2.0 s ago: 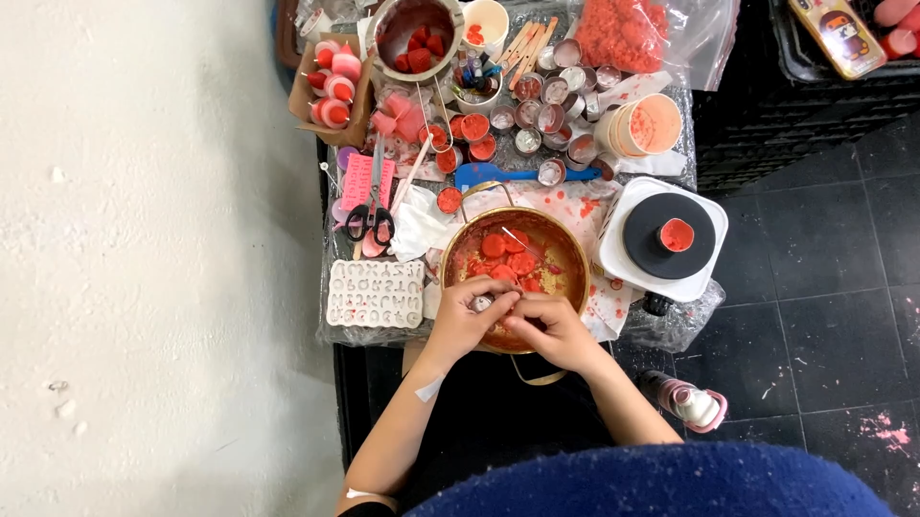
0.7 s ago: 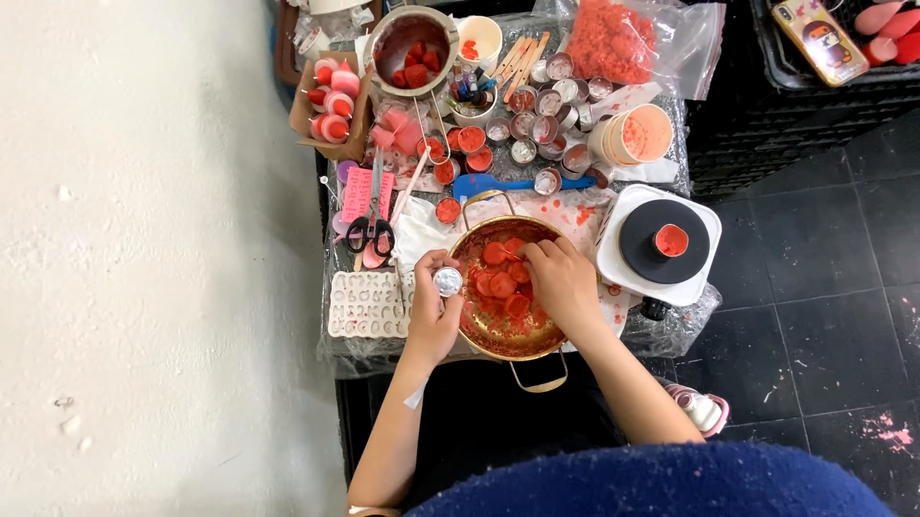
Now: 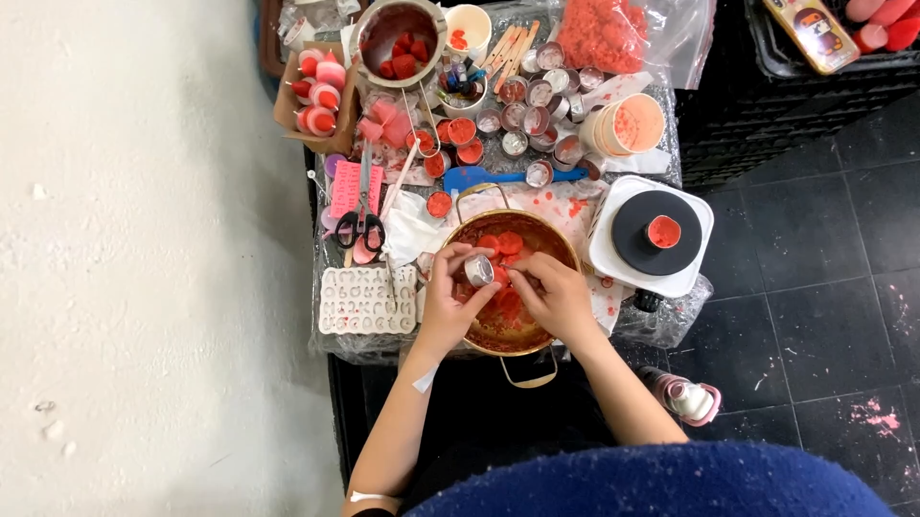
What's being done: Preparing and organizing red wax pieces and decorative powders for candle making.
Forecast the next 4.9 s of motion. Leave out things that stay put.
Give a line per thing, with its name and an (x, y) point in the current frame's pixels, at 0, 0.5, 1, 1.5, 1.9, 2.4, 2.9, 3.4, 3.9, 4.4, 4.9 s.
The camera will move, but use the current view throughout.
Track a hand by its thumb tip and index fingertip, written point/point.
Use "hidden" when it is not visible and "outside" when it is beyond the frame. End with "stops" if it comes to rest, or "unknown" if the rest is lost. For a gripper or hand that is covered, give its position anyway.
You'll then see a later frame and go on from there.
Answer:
small aluminum tealight cup with red wax: (479, 270) (487, 271) (492, 277) (498, 287) (498, 285) (490, 276) (491, 275) (492, 274) (491, 276) (492, 278) (483, 275)
left hand: (498, 286)/(473, 249) (503, 288)/(478, 238) (501, 291)/(475, 244) (498, 301)/(489, 258) (504, 297)/(482, 251) (493, 294)/(487, 258) (496, 293)/(490, 258) (496, 291)/(494, 257) (494, 290)/(495, 261) (497, 294)/(494, 261) (491, 292)/(483, 259)
right hand: (514, 276)/(518, 268) (531, 277)/(509, 237) (520, 273)/(519, 278) (510, 279)/(513, 275) (499, 303)/(503, 271) (526, 271)/(514, 276) (524, 273)/(522, 257) (512, 286)/(509, 276) (507, 289)/(505, 279) (513, 277)/(510, 267) (524, 269)/(506, 251)

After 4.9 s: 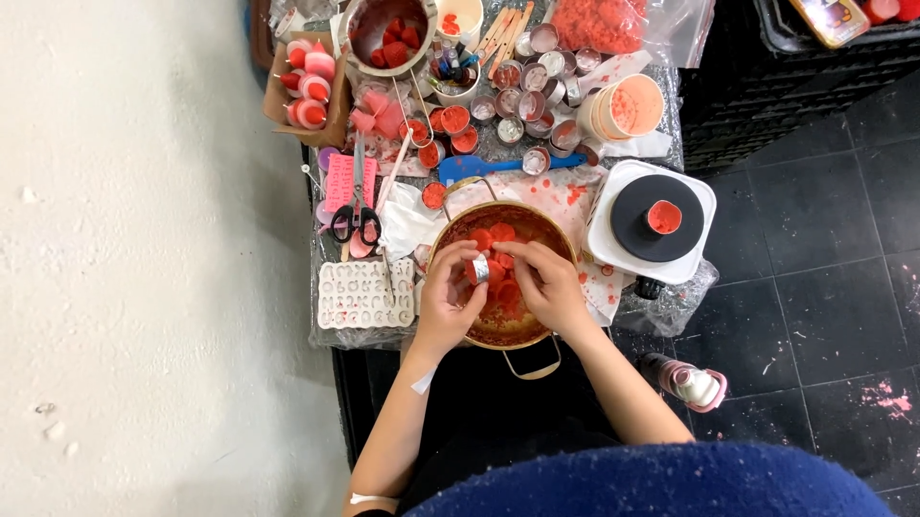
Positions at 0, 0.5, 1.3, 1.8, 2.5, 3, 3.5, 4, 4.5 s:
right hand: (518, 262)/(499, 243) (503, 274)/(498, 261) (498, 277)/(516, 278) (519, 265)/(525, 247) (508, 274)/(507, 266) (504, 282)/(500, 272) (504, 280)/(502, 271) (503, 280)/(500, 269) (509, 272)/(505, 263)

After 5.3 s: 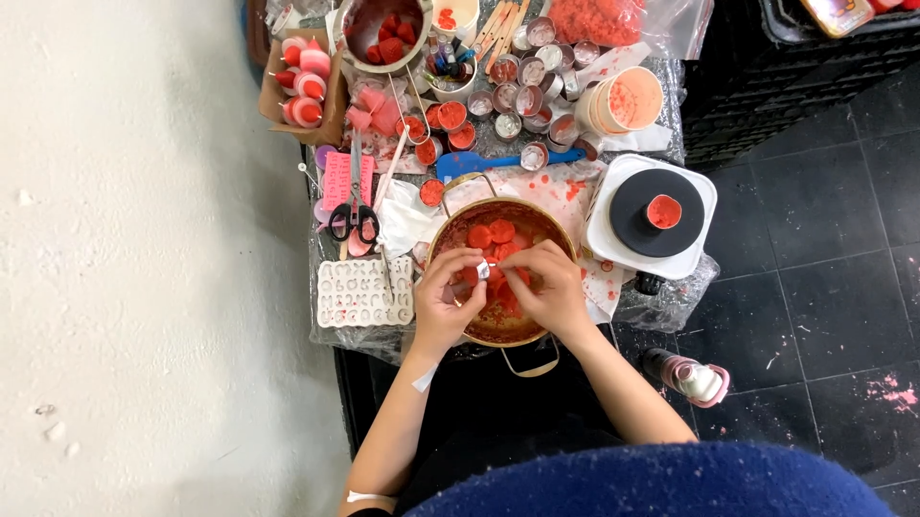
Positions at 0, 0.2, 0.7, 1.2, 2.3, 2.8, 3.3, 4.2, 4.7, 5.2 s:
small aluminum tealight cup with red wax: (480, 270) (479, 267) (481, 270) (484, 272) (482, 272) (469, 266) (467, 266) (471, 262) (474, 266) (364, 291)
left hand: (483, 282)/(482, 258) (483, 279)/(478, 256) (484, 282)/(479, 258) (485, 284)/(483, 261) (486, 283)/(486, 259) (477, 280)/(465, 249) (473, 280)/(466, 256) (462, 271)/(477, 247) (470, 276)/(481, 250) (372, 291)/(366, 282)
right hand: (509, 273)/(505, 263) (506, 279)/(503, 269) (506, 275)/(504, 265) (505, 272)/(501, 263) (503, 284)/(497, 275) (506, 271)/(492, 261) (499, 280)/(496, 267) (503, 274)/(499, 264) (509, 265)/(508, 253) (442, 262)/(450, 254)

